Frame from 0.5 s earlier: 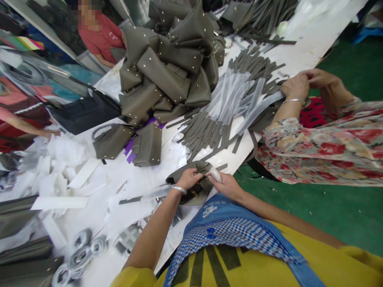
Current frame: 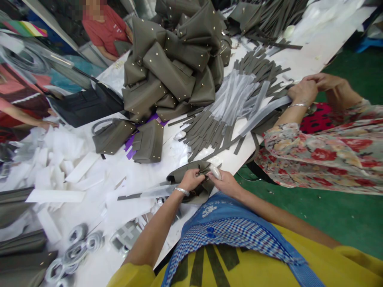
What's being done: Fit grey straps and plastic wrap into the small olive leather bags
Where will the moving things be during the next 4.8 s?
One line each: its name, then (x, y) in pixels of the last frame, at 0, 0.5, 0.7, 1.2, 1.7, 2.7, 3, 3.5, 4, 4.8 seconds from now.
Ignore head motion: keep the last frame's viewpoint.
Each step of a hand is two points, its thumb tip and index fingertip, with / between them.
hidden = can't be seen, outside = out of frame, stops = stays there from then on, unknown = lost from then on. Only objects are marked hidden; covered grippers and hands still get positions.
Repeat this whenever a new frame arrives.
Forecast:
small olive leather bag: (191, 181) (191, 180) (193, 183) (191, 184) (191, 184) (191, 184) (191, 184) (191, 184) (182, 195) (183, 194)
grey strap in plastic wrap: (150, 192) (151, 191) (151, 195) (167, 191) (154, 201) (101, 220) (87, 236) (176, 192) (200, 182) (217, 180)
small white tool: (215, 171) (213, 171) (223, 165) (204, 152) hidden hidden hidden hidden hidden hidden
left hand: (203, 176)/(201, 180) (203, 178)/(202, 181) (207, 174)/(203, 180) (158, 180)/(158, 176) (149, 202)/(163, 206) outside/(10, 250) (55, 249)/(84, 215) (161, 200)/(157, 190) (152, 197)/(152, 188) (154, 197)/(153, 186)
right hand: (210, 176)/(208, 176) (207, 177)/(206, 178) (213, 172)/(210, 174) (212, 154)/(207, 148) (177, 194)/(176, 190) (178, 202)/(186, 198) (95, 257)/(105, 226) (153, 183)/(148, 175) (185, 184)/(189, 184) (191, 185)/(195, 186)

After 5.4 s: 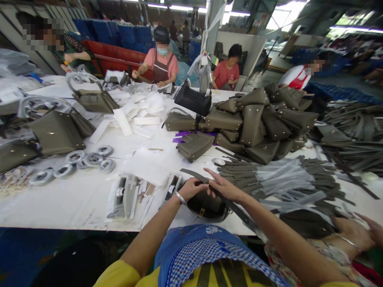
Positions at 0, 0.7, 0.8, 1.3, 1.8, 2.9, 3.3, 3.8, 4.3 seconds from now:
grey strap in plastic wrap: (227, 201) (226, 196) (214, 183) (233, 157) (214, 176) (215, 176) (227, 172) (217, 186) (217, 185)
left hand: (209, 187)/(211, 184) (208, 183)/(211, 182) (209, 184)/(209, 185) (211, 177)/(212, 175) (209, 178)/(209, 170) (209, 179)/(211, 177) (209, 177)/(210, 176) (209, 178)/(211, 175) (211, 180)/(212, 176)
right hand: (209, 182)/(205, 171) (211, 177)/(207, 169) (206, 177)/(205, 165) (231, 156)/(227, 156) (217, 172)/(213, 168) (213, 179)/(210, 179) (216, 173)/(212, 173) (217, 174)/(212, 174) (214, 177)/(211, 181)

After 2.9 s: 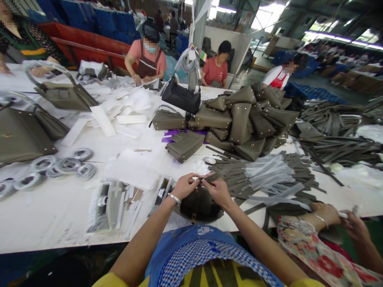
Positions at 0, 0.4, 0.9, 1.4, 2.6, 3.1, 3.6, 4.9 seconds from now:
grey strap in plastic wrap: (206, 178) (218, 173) (208, 188) (208, 187) (206, 194) (207, 197) (206, 199) (203, 203)
left hand: (201, 182)/(202, 178) (200, 179)/(202, 178) (201, 181)/(202, 177) (202, 183)/(203, 177) (195, 186)/(195, 180) (201, 190)/(200, 182) (198, 191)/(196, 184) (199, 193)/(200, 184)
right hand: (204, 181)/(201, 180) (208, 175)/(203, 175) (208, 176)/(204, 176) (205, 179)/(203, 183) (216, 177)/(219, 185) (204, 182)/(205, 181) (197, 194)/(193, 179) (198, 192)/(194, 179)

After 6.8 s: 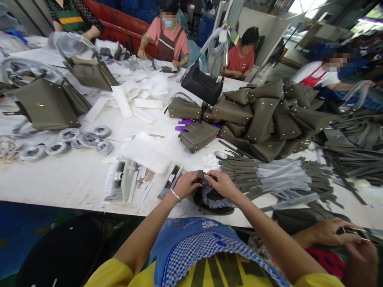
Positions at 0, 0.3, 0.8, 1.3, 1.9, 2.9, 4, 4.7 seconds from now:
small olive leather bag: (211, 198) (210, 198) (212, 199) (213, 200) (214, 200) (218, 198) (223, 201) (228, 204)
grey strap in plastic wrap: (211, 198) (210, 197) (214, 199) (217, 201) (215, 201) (218, 194) (243, 178) (245, 181)
left hand: (202, 185)/(202, 178) (202, 185)/(201, 178) (207, 188)/(205, 180) (209, 189)/(207, 181) (205, 184)/(204, 177) (217, 183)/(215, 179) (219, 193)/(218, 192) (223, 199)/(217, 187)
right hand: (207, 176)/(207, 180) (209, 181)/(211, 185) (210, 183)/(213, 189) (209, 183)/(211, 187) (210, 192)/(211, 184) (224, 198)/(222, 206) (239, 182)/(225, 175) (236, 185)/(225, 176)

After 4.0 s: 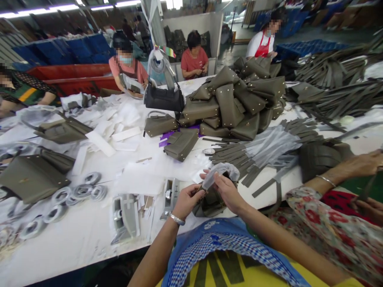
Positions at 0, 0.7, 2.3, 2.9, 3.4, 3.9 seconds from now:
small olive leather bag: (211, 199) (217, 199) (218, 195) (211, 191) (211, 184) (209, 182)
grey strap in plastic wrap: (220, 170) (224, 171) (219, 181) (211, 176) (186, 154) (197, 162)
left hand: (205, 193)/(206, 192) (213, 197)/(205, 187) (201, 205)/(203, 190) (205, 187)/(207, 189) (206, 173)/(203, 174) (222, 184)/(216, 187)
right hand: (215, 176)/(205, 174) (215, 180)/(206, 175) (201, 208)/(199, 197) (216, 202)/(214, 198) (223, 178)/(220, 172) (223, 197)/(224, 197)

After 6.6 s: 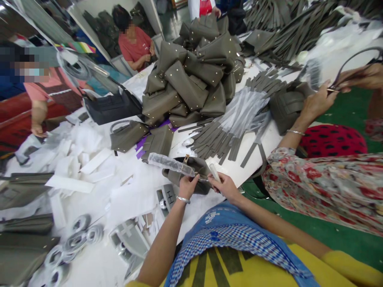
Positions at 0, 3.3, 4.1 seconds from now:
small olive leather bag: (189, 175) (73, 155) (73, 155)
grey strap in plastic wrap: (171, 164) (76, 182) (76, 182)
small olive leather bag: (157, 143) (159, 144) (189, 172)
left hand: (199, 175)/(198, 175) (161, 150)/(159, 152) (181, 173)/(182, 170)
right hand: (210, 179)/(209, 179) (194, 170)/(192, 154) (206, 158)/(204, 151)

